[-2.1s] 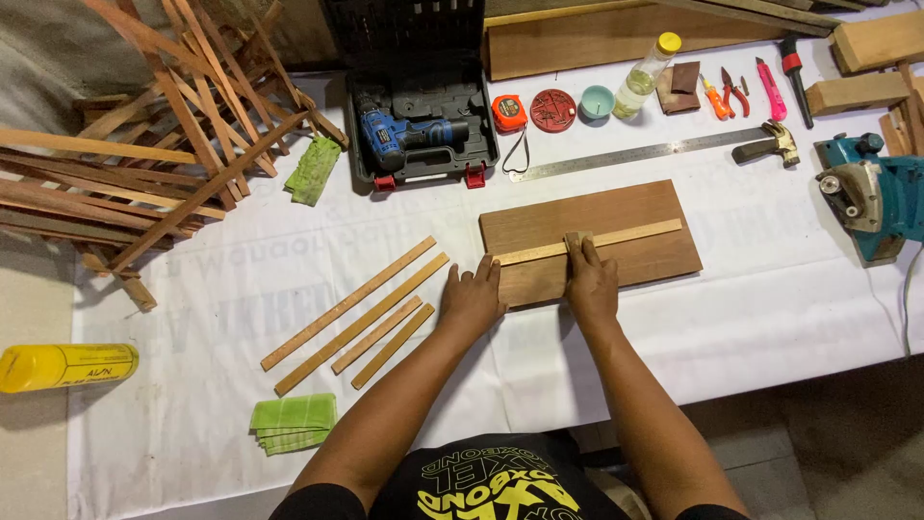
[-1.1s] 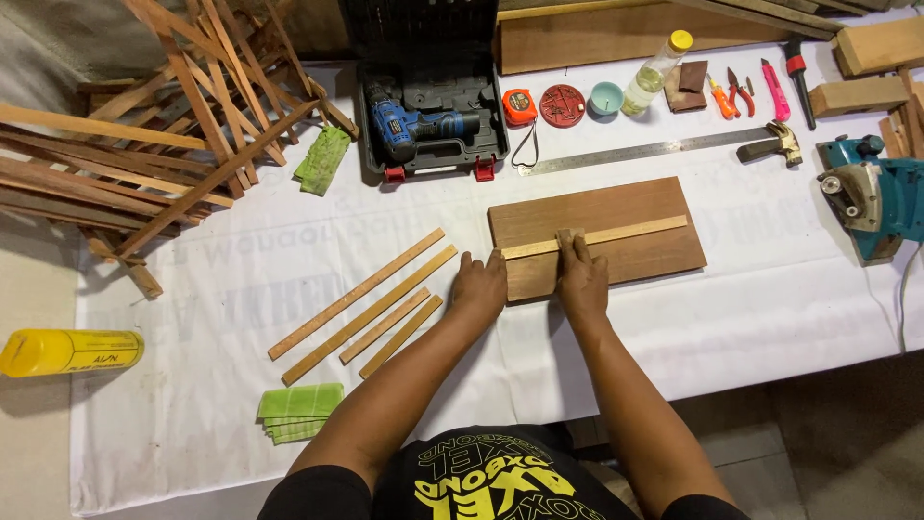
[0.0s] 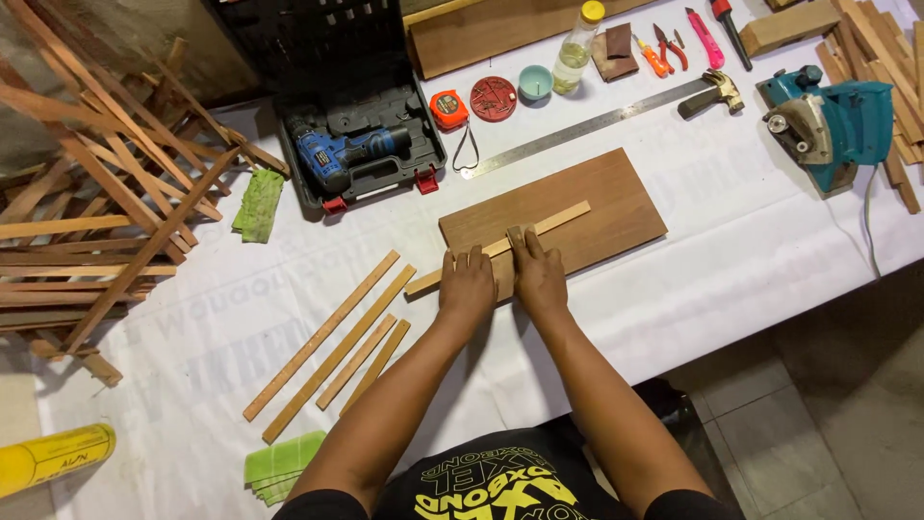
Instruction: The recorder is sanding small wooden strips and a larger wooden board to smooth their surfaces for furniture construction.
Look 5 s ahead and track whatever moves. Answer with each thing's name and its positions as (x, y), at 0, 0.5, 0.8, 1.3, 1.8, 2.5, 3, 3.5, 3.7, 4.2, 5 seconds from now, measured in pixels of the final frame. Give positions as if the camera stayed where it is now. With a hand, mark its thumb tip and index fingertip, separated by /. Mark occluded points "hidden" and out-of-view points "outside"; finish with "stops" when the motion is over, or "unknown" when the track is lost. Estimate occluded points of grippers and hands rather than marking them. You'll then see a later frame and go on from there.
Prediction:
long light wooden strip: (498, 248) (546, 244) (544, 246) (540, 257) (551, 249) (560, 234) stops
brown sanding block: (523, 246) (557, 231) (558, 231) (566, 204) (561, 254) (569, 208) (562, 226) (576, 188) (559, 230) (575, 186) (554, 224)
left hand: (494, 281)/(482, 254) (536, 276)/(538, 267) (541, 266)/(542, 256) (539, 248)/(541, 227) (545, 267)/(551, 236) (549, 267)/(550, 228) (548, 265)/(544, 219) (542, 269)/(530, 220) stops
right hand: (519, 257)/(510, 231) (559, 250)/(550, 223) (560, 254)/(551, 227) (569, 216)/(559, 195) (553, 270)/(548, 253) (573, 227)/(566, 204) (563, 251)/(556, 227) (579, 203)/(570, 183) (565, 254)/(555, 228) (581, 202)/(571, 182) (561, 248)/(553, 220)

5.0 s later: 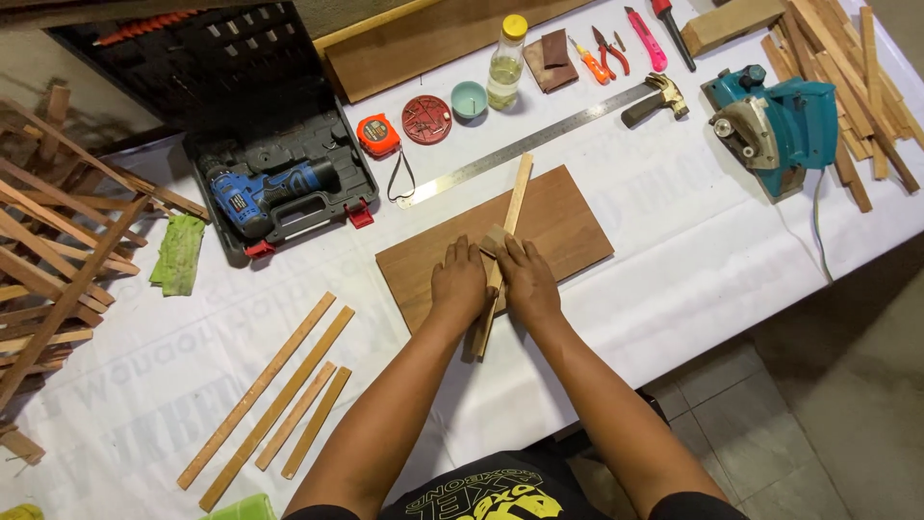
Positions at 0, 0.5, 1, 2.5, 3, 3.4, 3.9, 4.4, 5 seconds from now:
long light wooden strip: (502, 256) (504, 255) (505, 251) (525, 243) (549, 246) (543, 251) (543, 250) (565, 244) (565, 244)
brown sanding block: (500, 246) (514, 201) (508, 224) (519, 243) (524, 257) (523, 256) (528, 259) (484, 285) (495, 282)
left hand: (493, 293)/(472, 245) (494, 293)/(472, 243) (496, 292)/(475, 243) (510, 291)/(478, 249) (510, 288)/(506, 264) (503, 269)/(500, 247) (578, 284)/(539, 246) (550, 277)/(482, 268) (547, 271)/(492, 264)
right hand: (509, 271)/(498, 242) (517, 217)/(510, 196) (519, 246)/(506, 219) (529, 256)/(514, 238) (541, 277)/(522, 258) (535, 279)/(524, 255) (564, 253)/(546, 239) (582, 244)/(560, 236) (588, 244)/(567, 232)

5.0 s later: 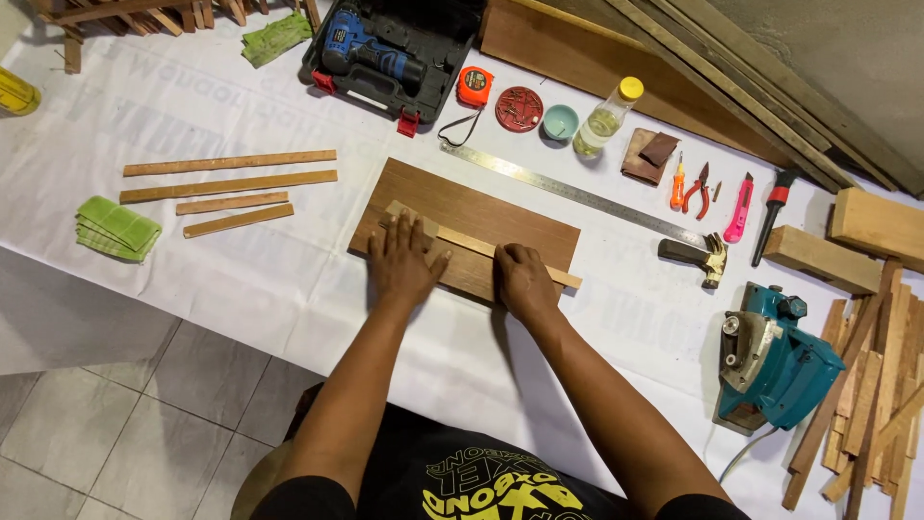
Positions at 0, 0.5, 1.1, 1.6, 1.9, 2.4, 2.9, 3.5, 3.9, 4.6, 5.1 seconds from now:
long light wooden strip: (484, 248) (483, 249) (479, 246) (478, 244) (468, 246) (446, 243) stops
brown sanding block: (409, 227) (467, 249) (444, 236) (401, 218) (436, 241) (427, 254) (425, 259) (345, 256) (302, 258) (289, 271) (289, 271)
left hand: (452, 255)/(422, 216) (494, 277)/(478, 238) (480, 261)/(454, 224) (436, 244)/(415, 209) (454, 271)/(445, 235) (409, 269)/(419, 238) (408, 278)/(412, 255) (321, 249)/(325, 224) (275, 250)/(272, 229) (427, 242)/(433, 229) (425, 244)/(424, 237)
right hand: (505, 270)/(499, 247) (503, 270)/(499, 252) (505, 267)/(496, 246) (507, 265)/(499, 248) (493, 259)/(491, 250) (434, 266)/(446, 246) (425, 269)/(439, 253) (354, 256)/(357, 243) (315, 264)/(310, 243) (488, 262)/(492, 252) (482, 264)/(487, 261)

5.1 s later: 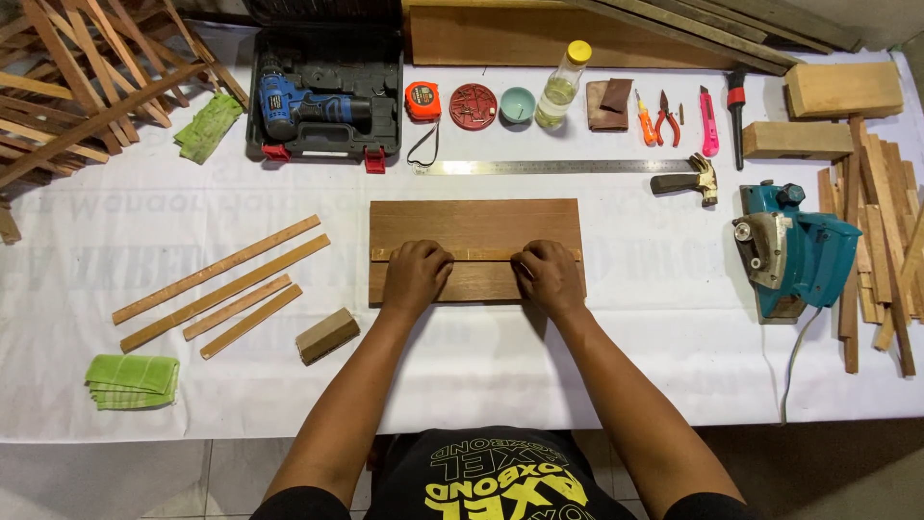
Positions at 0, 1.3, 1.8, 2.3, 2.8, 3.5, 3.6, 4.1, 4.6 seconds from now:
long light wooden strip: (476, 254) (502, 269) (502, 269) (502, 269) (502, 269) (502, 269) (502, 269) (502, 269) (489, 266)
teal electric planer: (793, 253) (793, 253) (778, 260) (769, 256) (766, 252) (662, 248) (642, 252) (575, 264) (570, 261)
left hand: (451, 266)/(448, 260) (727, 271)/(731, 254) (801, 273)/(813, 240) (799, 280)/(798, 237) (802, 284)/(796, 238) (708, 291)/(687, 255) (685, 294)/(662, 261) (615, 304)/(585, 278) (515, 292)/(491, 273)
right hand: (515, 264)/(518, 260) (747, 265)/(753, 253) (821, 268)/(836, 247) (805, 268)/(819, 240) (835, 257)/(833, 236) (713, 266)/(706, 233) (691, 270)/(682, 236) (621, 277)/(604, 245) (613, 272)/(595, 241)

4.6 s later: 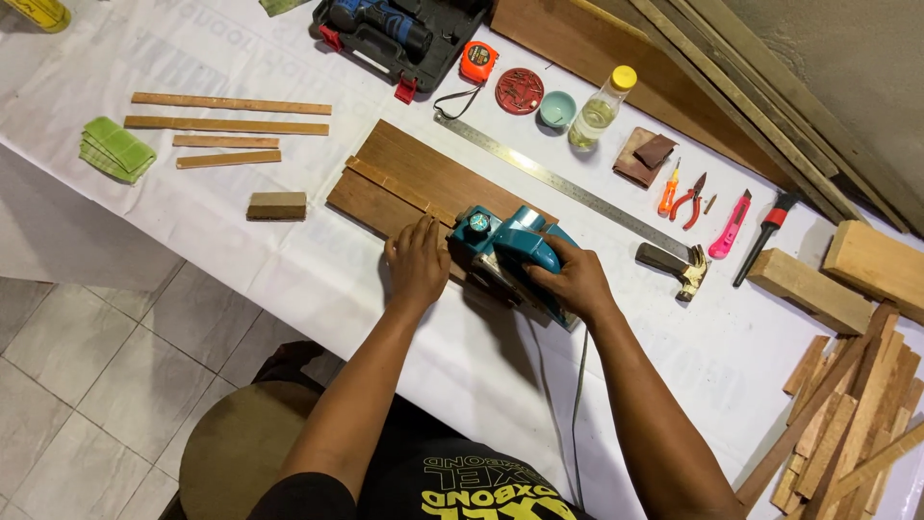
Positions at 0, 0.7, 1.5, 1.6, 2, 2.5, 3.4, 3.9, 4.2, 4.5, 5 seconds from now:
teal electric planer: (517, 256) (488, 232) (459, 216) (464, 217) (461, 211) (391, 172) (508, 241) (496, 231) (440, 201) (369, 169) (370, 176)
left hand: (444, 247)/(433, 219) (420, 227)/(416, 200) (470, 243)/(459, 190) (469, 241)/(478, 192) (456, 215)/(477, 183) (390, 179)/(406, 145) (499, 244)/(526, 215) (487, 235)/(515, 202) (434, 207)/(456, 174) (372, 175)/(388, 143) (370, 182)/(385, 147)
right hand: (528, 271)/(534, 238) (506, 249)/(510, 217) (483, 237)/(487, 205) (492, 244)/(496, 211) (485, 235)/(486, 203) (419, 199)/(420, 167) (527, 269)/(530, 234) (517, 261)/(520, 224) (465, 232)/(468, 197) (401, 199)/(407, 167) (401, 203)/(405, 169)

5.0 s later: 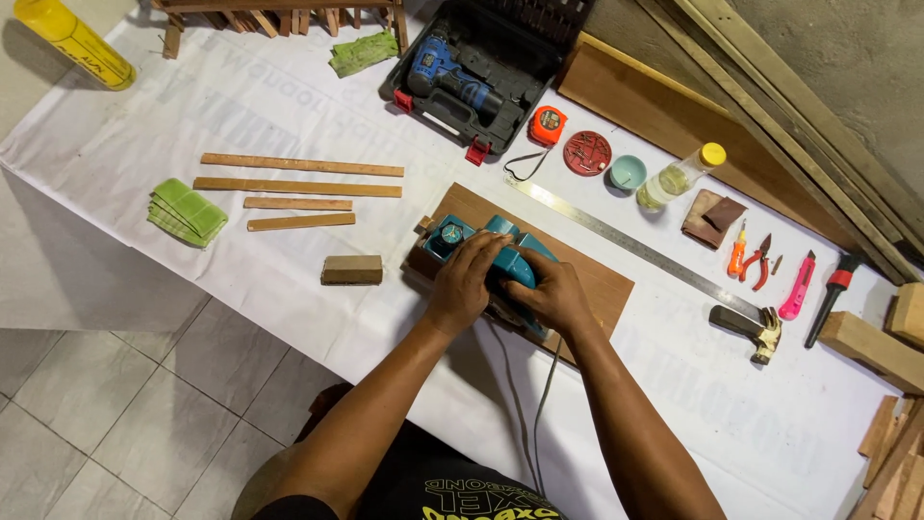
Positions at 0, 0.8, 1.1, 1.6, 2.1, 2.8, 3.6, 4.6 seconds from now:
teal electric planer: (492, 264) (666, 375) (639, 359) (528, 289) (479, 252) (608, 339) (611, 343) (467, 251)
left hand: (479, 264)/(506, 234) (651, 379)/(700, 355) (628, 361)/(673, 337) (516, 286)/(548, 260) (464, 253)/(492, 223) (592, 341)/(634, 316) (597, 346)/(638, 319) (450, 250)/(476, 220)
right hand: (510, 285)/(509, 248) (680, 399)/(677, 356) (654, 380)/(651, 340) (548, 309)/(546, 271) (493, 273)/(494, 238) (622, 361)/(621, 321) (627, 366)/(626, 327) (478, 273)/(482, 238)

